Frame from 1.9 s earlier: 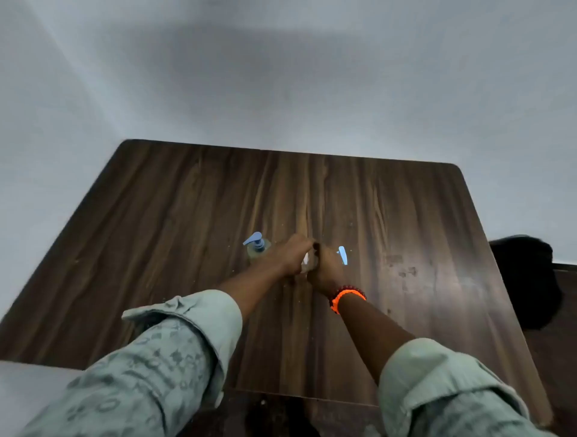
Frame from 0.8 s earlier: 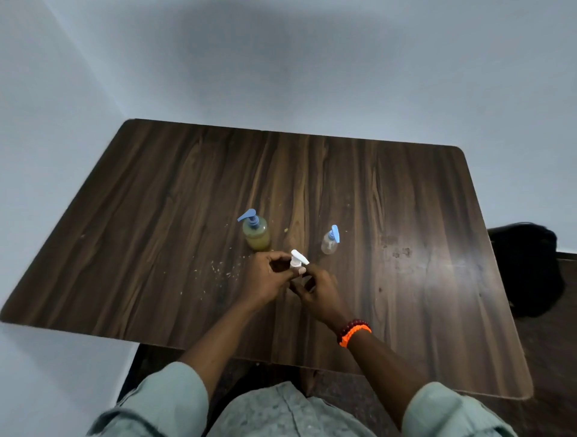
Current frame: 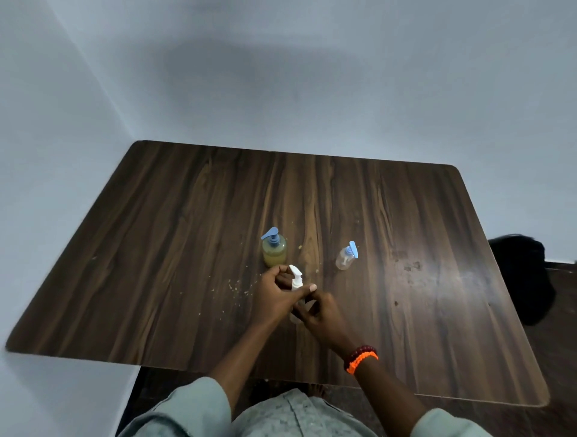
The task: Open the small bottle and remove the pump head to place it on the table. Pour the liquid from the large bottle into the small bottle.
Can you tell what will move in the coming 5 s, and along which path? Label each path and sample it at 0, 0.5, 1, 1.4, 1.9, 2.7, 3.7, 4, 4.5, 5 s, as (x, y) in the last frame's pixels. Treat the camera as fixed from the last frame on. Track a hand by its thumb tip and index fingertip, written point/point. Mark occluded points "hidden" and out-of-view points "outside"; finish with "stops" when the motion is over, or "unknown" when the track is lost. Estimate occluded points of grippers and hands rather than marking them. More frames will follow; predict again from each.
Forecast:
small clear plastic bottle: (297, 309) (299, 317) (304, 324) (303, 325) (314, 336) (312, 333) (293, 301) (277, 300) (262, 297) (261, 288)
white pump head with tube: (297, 279) (301, 287) (309, 297) (306, 303) (265, 301) (253, 314) (236, 304) stops
large bottle of yellow liquid with blue pump: (274, 250) (274, 250) (274, 250) (274, 250) (274, 250) (274, 250) (274, 250) (274, 250) (273, 250) (291, 254)
left hand: (312, 289)/(296, 272) (311, 297)/(301, 274) (311, 305)/(304, 283) (316, 304)/(301, 281) (266, 290)/(250, 292) (263, 304)/(227, 310) (301, 298)/(297, 289) (282, 294)/(277, 285) (268, 299)/(265, 286) (268, 289)/(266, 278)
right hand: (293, 303)/(292, 296) (294, 310)/(294, 305) (297, 319)/(302, 319) (293, 325)/(300, 318) (304, 338)/(315, 340) (303, 334)/(312, 326) (287, 303)/(286, 299) (284, 305)/(283, 289) (267, 266)/(274, 236) (278, 269)/(289, 250)

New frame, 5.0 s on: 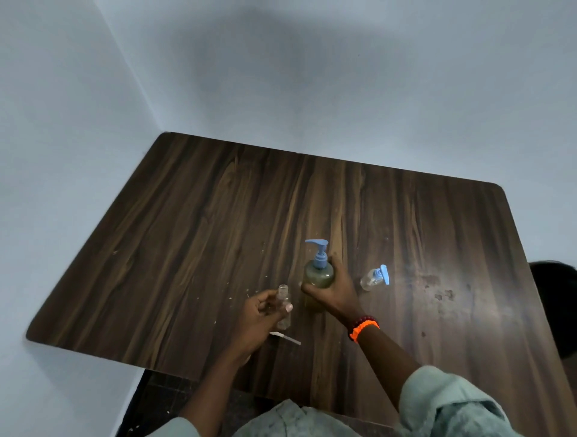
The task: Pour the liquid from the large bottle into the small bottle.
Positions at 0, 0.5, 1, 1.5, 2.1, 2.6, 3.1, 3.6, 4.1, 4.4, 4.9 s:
small clear plastic bottle: (283, 307) (308, 347) (316, 365) (316, 358) (312, 352) (309, 351) (307, 350) (307, 349) (305, 345) stops
large bottle of yellow liquid with blue pump: (318, 275) (352, 409) (354, 419) (358, 401) (354, 397) (352, 395) (347, 393) (344, 387) stops
left hand: (290, 309)/(288, 297) (313, 357)/(316, 334) (322, 379)/(329, 352) (329, 377)/(332, 340) (329, 367)/(331, 332) (327, 367)/(329, 335) (324, 367)/(323, 342) (325, 365)/(323, 340) (322, 362)/(323, 335) stops
right hand: (303, 290)/(315, 269) (380, 365)/(333, 385) (360, 365)/(331, 364) (362, 353)/(345, 353) (354, 344)/(343, 361) (349, 344)/(341, 363) (344, 347)/(336, 365) (341, 342)/(337, 351) (339, 336)/(333, 354) (340, 337)/(332, 360) (339, 341)/(333, 364)

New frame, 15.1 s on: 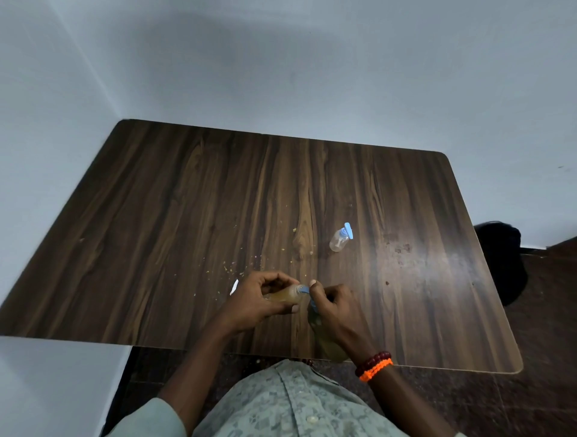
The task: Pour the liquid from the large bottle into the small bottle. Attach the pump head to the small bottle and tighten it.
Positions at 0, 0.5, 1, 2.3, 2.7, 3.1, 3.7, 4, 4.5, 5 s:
small clear plastic bottle: (284, 295) (285, 294) (285, 295) (263, 288) (236, 290) (241, 290) (261, 283) (256, 292) (231, 301) (248, 302)
white pump head with tube: (234, 287) (234, 287) (234, 287) (234, 287) (234, 287) (234, 287) (234, 287) (234, 287) (230, 280) (270, 278)
large bottle of yellow liquid with blue pump: (318, 324) (320, 326) (321, 328) (291, 284) (271, 244) (260, 238) (269, 232) stops
left hand: (299, 308)/(298, 286) (300, 307)/(299, 285) (300, 309)/(298, 288) (271, 298)/(269, 275) (243, 300)/(240, 279) (246, 297)/(245, 279) (266, 292)/(265, 272) (261, 299)/(260, 279) (235, 310)/(235, 288) (251, 311)/(254, 287)
right hand: (311, 282)/(312, 319) (313, 281)/(316, 318) (314, 280)/(308, 311) (280, 293)/(281, 280) (256, 251)/(260, 241) (249, 250)/(251, 241) (273, 247)/(257, 225) (293, 249)/(290, 225) (239, 302)/(240, 298) (270, 280)/(272, 277)

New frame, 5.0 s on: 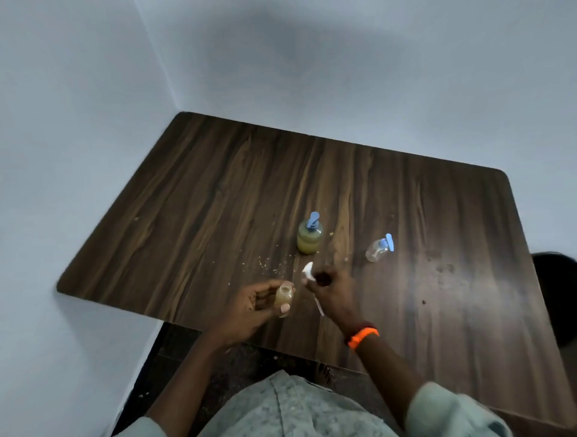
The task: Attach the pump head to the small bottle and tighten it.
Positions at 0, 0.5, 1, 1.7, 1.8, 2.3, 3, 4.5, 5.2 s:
small clear plastic bottle: (284, 298) (347, 298) (345, 298) (344, 294) (343, 294) (339, 291) (342, 289) (341, 292) (340, 294)
white pump head with tube: (311, 279) (410, 268) (401, 264) (372, 280) (373, 283) (368, 281) (361, 276) (360, 290) (364, 293)
left hand: (286, 308)/(291, 285) (349, 310)/(355, 288) (348, 309)/(353, 286) (350, 304)/(358, 278) (350, 304)/(357, 280) (345, 301)/(354, 277) (347, 298)/(357, 273) (342, 300)/(351, 279) (343, 303)/(352, 281)
right hand: (306, 280)/(307, 277) (395, 276)/(402, 262) (388, 274)/(395, 260) (358, 291)/(364, 279) (355, 291)/(364, 280) (343, 288)/(379, 253) (346, 292)/(376, 251) (339, 294)/(383, 248) (334, 295)/(374, 248)

